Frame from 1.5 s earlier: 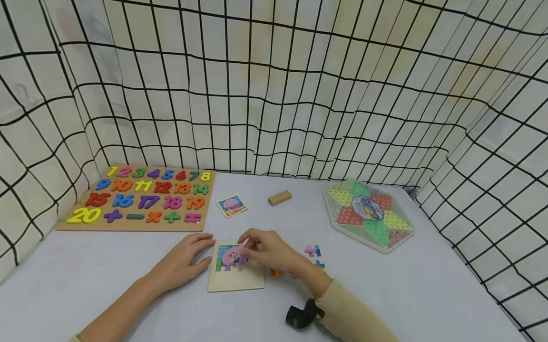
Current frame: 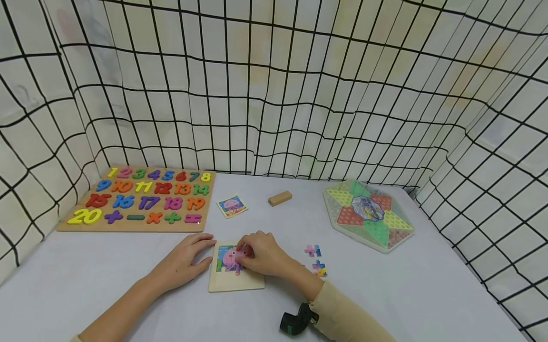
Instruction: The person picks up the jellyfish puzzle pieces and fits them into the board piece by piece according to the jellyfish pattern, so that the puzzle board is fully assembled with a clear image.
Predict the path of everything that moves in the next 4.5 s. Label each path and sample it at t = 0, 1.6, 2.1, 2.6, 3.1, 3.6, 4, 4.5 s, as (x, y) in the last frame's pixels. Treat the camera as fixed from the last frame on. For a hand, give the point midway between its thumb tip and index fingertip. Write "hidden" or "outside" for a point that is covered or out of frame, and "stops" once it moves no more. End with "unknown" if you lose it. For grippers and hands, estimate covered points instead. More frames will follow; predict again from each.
pink and blue puzzle piece: (313, 251) (313, 251) (313, 251) (314, 250) (313, 251) (297, 248) (277, 249) (262, 255)
right hand: (228, 253) (297, 242) (307, 247) (306, 250) (305, 248) (292, 242) (272, 243) (257, 248)

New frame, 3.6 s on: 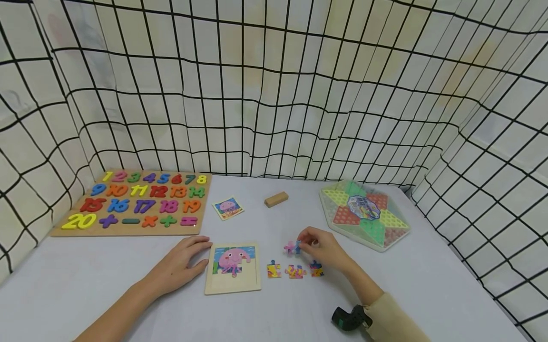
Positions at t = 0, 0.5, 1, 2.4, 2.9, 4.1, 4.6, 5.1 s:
pink and blue puzzle piece: (293, 248) (273, 249) (258, 256) (249, 264) stops
right hand: (288, 243) (268, 244) (253, 250) (243, 257) (242, 260) (246, 259) (257, 256) (262, 263)

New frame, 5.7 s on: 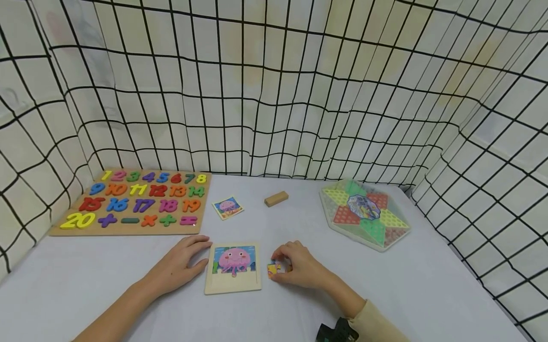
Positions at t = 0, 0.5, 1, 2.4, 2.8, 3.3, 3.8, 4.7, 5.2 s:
yellow and red corner puzzle piece: (274, 269) (274, 270) (270, 265) (223, 271) (217, 278) stops
right hand: (262, 268) (264, 262) (259, 255) (218, 262) (210, 267) (210, 269) (211, 270) stops

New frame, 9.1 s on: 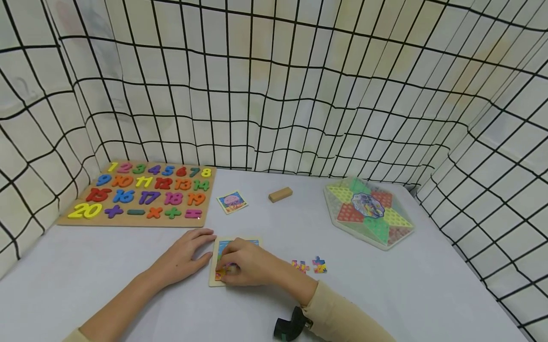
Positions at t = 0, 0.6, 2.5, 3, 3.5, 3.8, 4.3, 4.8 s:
pink and yellow tentacle puzzle piece: (301, 266) (301, 266) (297, 262) (282, 257) (257, 262) (245, 267) (236, 272) (234, 273)
right hand: (210, 274) (215, 272) (287, 260) (270, 252) (245, 258) (234, 262) (224, 265) (222, 268)

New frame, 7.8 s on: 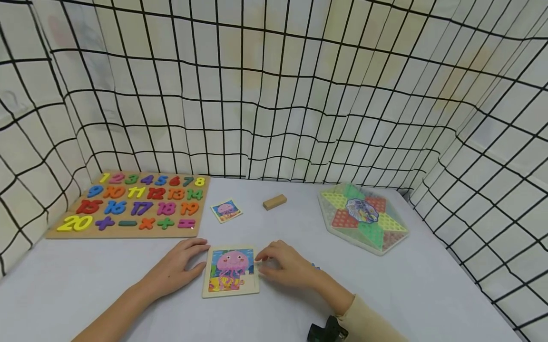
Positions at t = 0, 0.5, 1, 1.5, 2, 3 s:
blue, yellow and pink corner puzzle piece: hidden hidden (314, 272) (316, 273) (307, 270) (267, 271)
right hand: (248, 264) (284, 257) (302, 268) (305, 273) (300, 266) (262, 266)

